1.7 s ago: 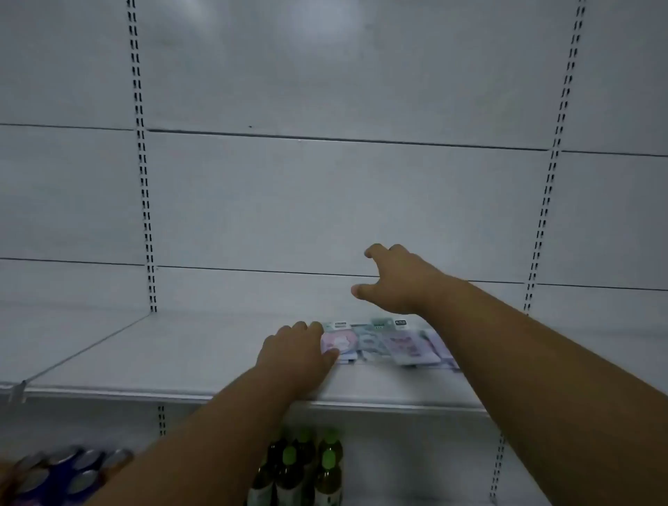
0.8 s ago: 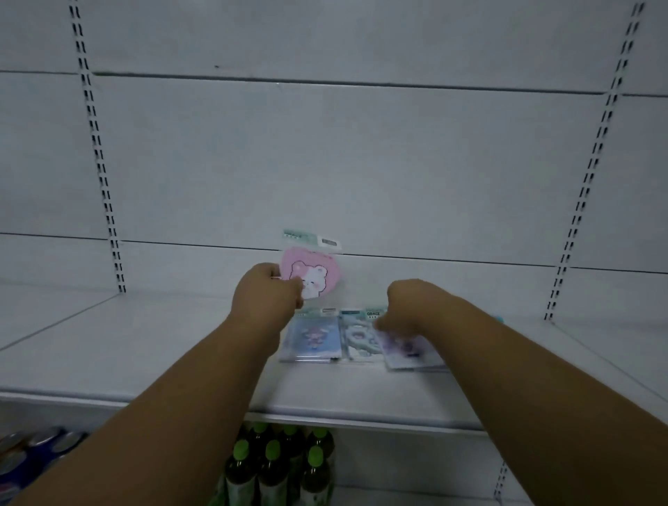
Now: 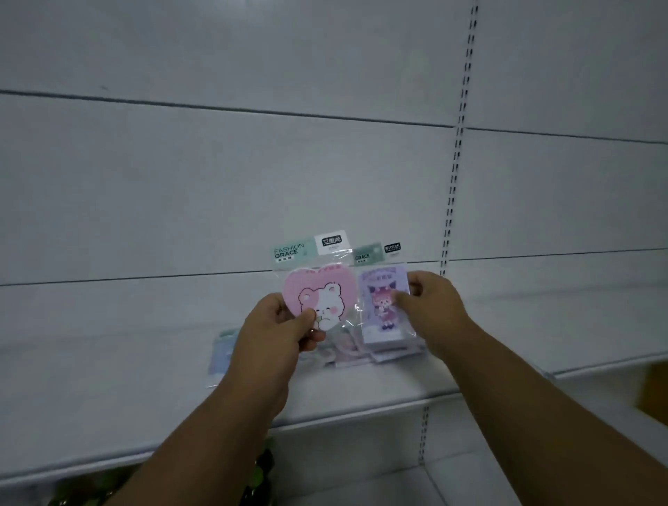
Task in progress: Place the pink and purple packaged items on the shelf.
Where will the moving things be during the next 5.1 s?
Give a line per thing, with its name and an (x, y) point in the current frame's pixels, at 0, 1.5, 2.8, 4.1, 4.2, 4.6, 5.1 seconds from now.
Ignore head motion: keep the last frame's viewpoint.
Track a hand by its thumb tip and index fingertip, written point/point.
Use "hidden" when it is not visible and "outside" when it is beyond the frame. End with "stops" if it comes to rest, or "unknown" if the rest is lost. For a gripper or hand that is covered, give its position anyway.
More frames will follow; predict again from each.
pink heart-shaped bear notepad pack: (319, 290) (528, 322) (522, 326) stops
purple cartoon girl notepad pack: (384, 300) (626, 268) (625, 310) hidden hidden hidden hidden
blue cartoon girl notepad pack: (222, 353) hidden hidden (282, 336) (258, 340) (237, 345) (207, 290)
left hand: (307, 313)/(309, 303) (554, 324)/(543, 324) (580, 294)/(569, 292) (299, 338)/(272, 341) (275, 347)/(245, 350) (234, 342)/(204, 344) (200, 323)/(190, 317)
right hand: (395, 295)/(389, 289) (624, 268)/(619, 263) (614, 285)/(609, 276) (365, 278)/(360, 259) (345, 280)/(342, 261) (300, 307)/(306, 291) (260, 357)/(291, 338)

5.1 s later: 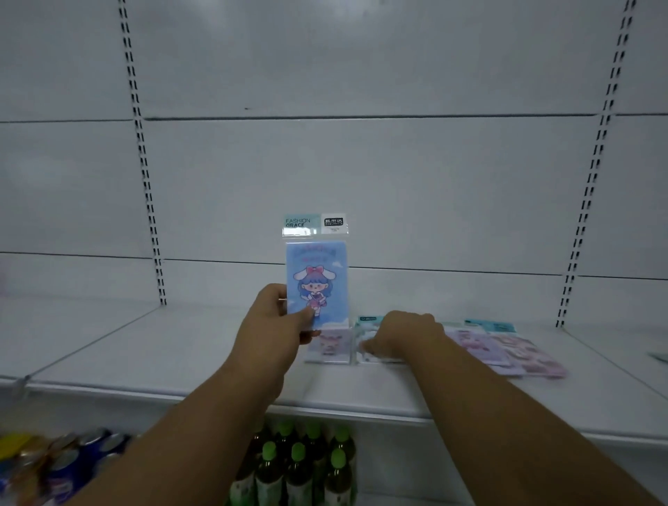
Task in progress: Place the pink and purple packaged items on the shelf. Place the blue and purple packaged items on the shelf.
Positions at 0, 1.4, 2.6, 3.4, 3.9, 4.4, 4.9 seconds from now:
blue cartoon girl notepad pack: (316, 276) outside outside stops
grey-blue cartoon notepad pack: (371, 339) outside outside outside outside stops
left hand: (310, 303)/(303, 297) outside outside outside outside outside/(628, 400) (415, 346)/(393, 340)
right hand: (355, 345)/(385, 334) outside outside outside outside outside (441, 290)/(432, 270)

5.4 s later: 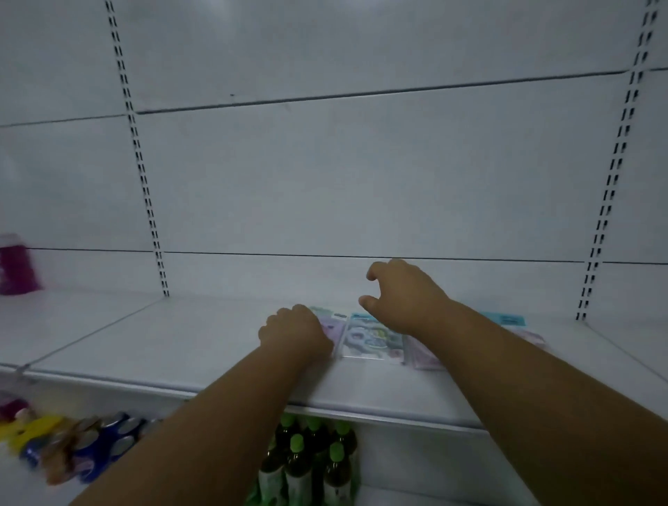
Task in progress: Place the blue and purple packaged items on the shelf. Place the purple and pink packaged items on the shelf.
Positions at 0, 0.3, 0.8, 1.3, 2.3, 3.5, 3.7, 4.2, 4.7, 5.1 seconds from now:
purple cartoon girl notepad pack: (330, 330) (302, 285) (291, 276) (483, 271) outside outside stops
grey-blue cartoon notepad pack: (372, 338) (359, 335) (355, 317) (555, 270) outside outside outside hidden hidden hidden
purple notepad pack with pink character: (474, 345) (474, 345) (474, 345) (474, 345) (474, 345) (474, 345) (474, 345) (474, 345) (474, 345) (493, 338)
left hand: (328, 335)/(301, 321) (286, 294)/(288, 291) (279, 289)/(274, 279) (475, 291)/(469, 276) outside outside outside outside outside (527, 332)/(487, 326)
right hand: (362, 296)/(372, 280) (347, 327)/(369, 326) (336, 330)/(372, 304) (582, 285)/(577, 275) outside outside outside outside outside (601, 298)/(578, 270)

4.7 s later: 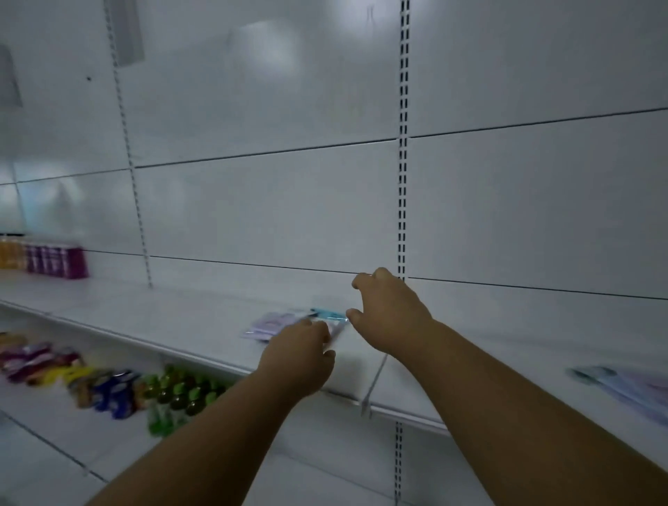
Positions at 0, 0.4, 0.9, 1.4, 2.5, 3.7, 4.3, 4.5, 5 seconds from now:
purple notepad pack with pink character: (278, 326) (292, 322) (274, 308) (225, 290) (291, 285) (516, 309) (606, 330) (637, 327) outside
purple rabbit notepad pack: (277, 335) (277, 335) (277, 335) (262, 329) (320, 289) (586, 340) outside outside outside
left hand: (335, 346)/(329, 335) (290, 315)/(274, 310) (258, 313)/(253, 307) (205, 294)/(202, 289) (270, 291)/(271, 285) (508, 320)/(504, 313) (588, 340)/(592, 336) (622, 339)/(628, 336) (628, 369)/(608, 371)
right hand: (346, 306)/(354, 281) (308, 292)/(316, 275) (287, 301)/(297, 293) (248, 327)/(279, 329) (332, 298)/(332, 289) (587, 342)/(615, 355) outside outside outside

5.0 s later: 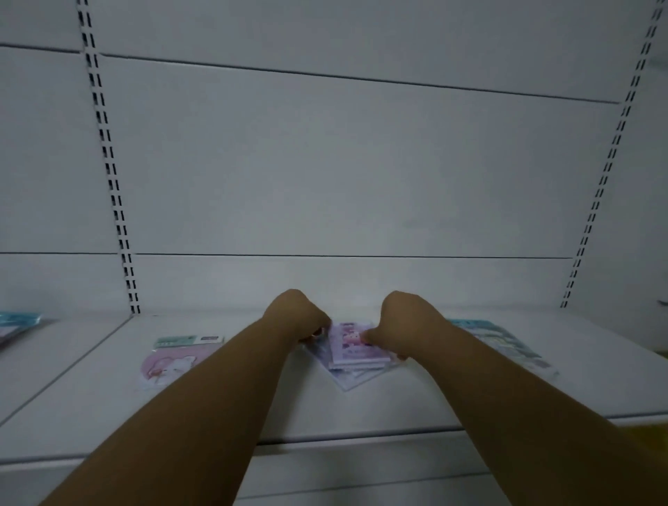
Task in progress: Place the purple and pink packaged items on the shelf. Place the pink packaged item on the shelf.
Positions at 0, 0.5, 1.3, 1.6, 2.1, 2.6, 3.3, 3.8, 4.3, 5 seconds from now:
pink heart-shaped bear notepad pack: hidden outside outside outside outside outside (177, 351) (192, 360) stops
pink unicorn pack with teal header: outside outside outside outside outside (16, 237) (232, 265) (234, 281) (456, 315) (498, 348)
left hand: (329, 323)/(317, 328) (154, 322)/(142, 326) outside outside outside outside (161, 346)/(154, 354) (185, 261)/(201, 271) (417, 294)/(409, 294) (450, 298)/(436, 285)
right hand: (360, 334)/(386, 331) (141, 275)/(162, 245) outside outside outside outside/(15, 242) (237, 275)/(241, 266) (246, 290)/(248, 280) (482, 313)/(494, 324) (483, 295)/(488, 272)

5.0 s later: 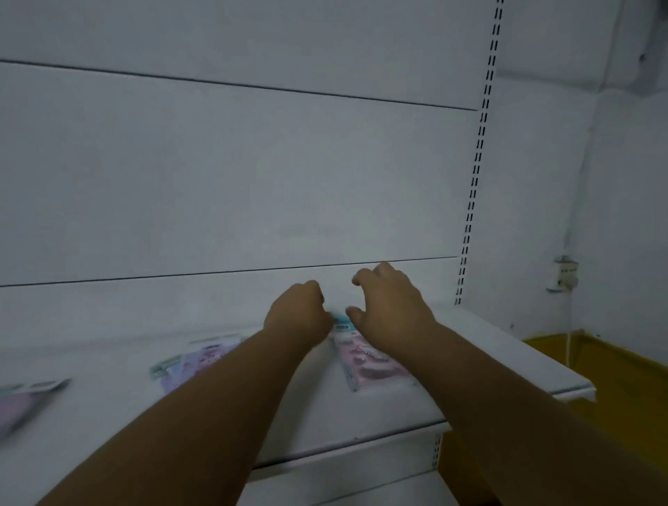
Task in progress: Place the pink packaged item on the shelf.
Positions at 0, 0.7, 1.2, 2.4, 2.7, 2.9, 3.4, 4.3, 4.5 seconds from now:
pink cartoon girl notepad pack: hidden hidden outside outside outside outside (133, 336) (179, 368) (179, 368)
pink unicorn pack with teal header: outside outside outside outside outside outside (191, 303) (312, 305) (370, 317)
left hand: (329, 309)/(317, 296) outside outside outside outside outside (128, 346)/(119, 344) (272, 278)/(273, 287) (335, 300)/(324, 303)
right hand: (346, 305)/(355, 280) outside outside outside outside outside (216, 323)/(212, 291) (338, 312)/(322, 305) (394, 321)/(391, 323)

